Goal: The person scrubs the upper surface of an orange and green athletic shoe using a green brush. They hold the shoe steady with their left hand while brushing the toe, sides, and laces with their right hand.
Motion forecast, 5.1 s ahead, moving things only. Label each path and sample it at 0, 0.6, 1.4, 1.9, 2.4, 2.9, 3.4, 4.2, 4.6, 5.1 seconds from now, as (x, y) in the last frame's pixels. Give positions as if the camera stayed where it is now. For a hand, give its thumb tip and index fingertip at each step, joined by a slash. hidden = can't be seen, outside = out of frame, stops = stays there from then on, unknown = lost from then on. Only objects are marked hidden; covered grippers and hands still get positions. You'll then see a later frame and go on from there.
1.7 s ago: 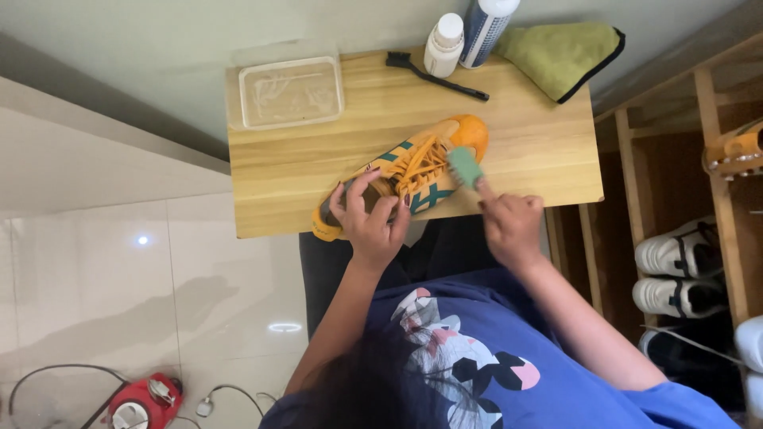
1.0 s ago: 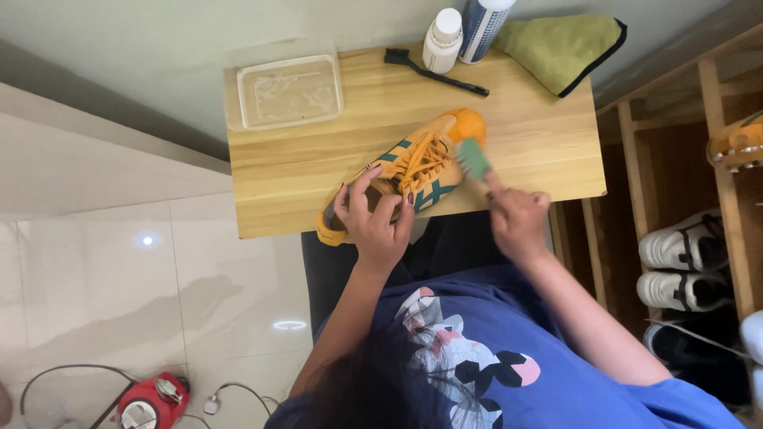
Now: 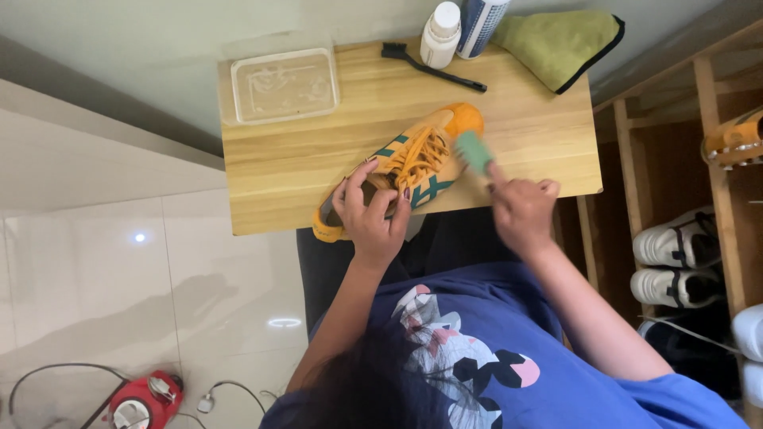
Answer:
green scrub brush: (479, 158) (474, 168) (468, 156) (462, 168) (466, 172) (481, 169) (466, 179) (448, 194) (483, 159) (475, 174)
right hand: (491, 186)/(487, 173) (488, 194)/(488, 195) (478, 186)/(477, 163) (475, 196)/(471, 176) (480, 202)/(478, 182) (490, 197)/(488, 177) (483, 203)/(475, 188) (466, 213)/(460, 202) (498, 186)/(494, 170) (488, 195)/(486, 184)

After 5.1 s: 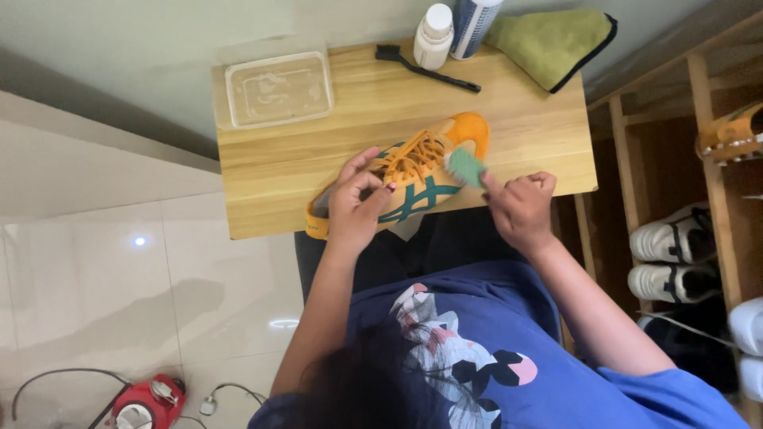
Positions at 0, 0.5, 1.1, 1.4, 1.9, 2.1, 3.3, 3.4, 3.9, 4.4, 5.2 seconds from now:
orange and green athletic shoe: (401, 176) (399, 176) (396, 173) (394, 167) (389, 157) (388, 156) (392, 146) stops
green scrub brush: (472, 173) (481, 167) (471, 172) (467, 162) (459, 157) (454, 175) (446, 137) (479, 114) (471, 125) (462, 131) (477, 122)
left hand: (389, 189)/(384, 195) (380, 177)/(377, 182) (378, 170)/(373, 173) (376, 162)/(371, 165) (375, 160)/(373, 163) (399, 183)/(378, 186) (407, 167)/(377, 132) (413, 171)/(385, 136) (409, 167)/(397, 139) (407, 168)/(394, 137) (410, 176)/(399, 145)
right hand: (486, 194)/(483, 183) (491, 188)/(491, 170) (490, 191)/(486, 184) (488, 182)/(480, 168) (479, 178)/(473, 165) (473, 196)/(468, 184) (462, 163)/(458, 147) (492, 141)/(492, 120) (488, 151)/(490, 152) (481, 154)/(477, 140) (497, 146)/(495, 138)

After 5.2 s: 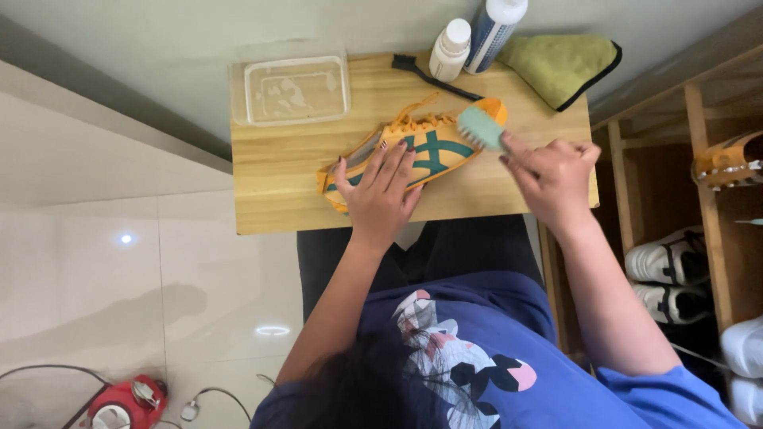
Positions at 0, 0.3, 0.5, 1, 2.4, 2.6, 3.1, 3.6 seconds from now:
green scrub brush: (489, 135) (501, 124) (487, 129) (450, 132) (488, 147) (498, 139) (508, 127) (490, 144)
left hand: (423, 182)/(414, 151) (422, 179)/(412, 150) (423, 180)/(413, 150) (424, 180)/(413, 151) (429, 191)/(420, 165) (430, 189)/(421, 165) (425, 179)/(413, 156) (420, 177)/(411, 157)
right hand: (507, 158)/(505, 151) (517, 148)/(518, 129) (507, 149)/(503, 131) (465, 159)/(471, 108) (504, 171)/(498, 162) (517, 164)/(516, 157) (522, 151)/(519, 139) (505, 167)/(504, 157)

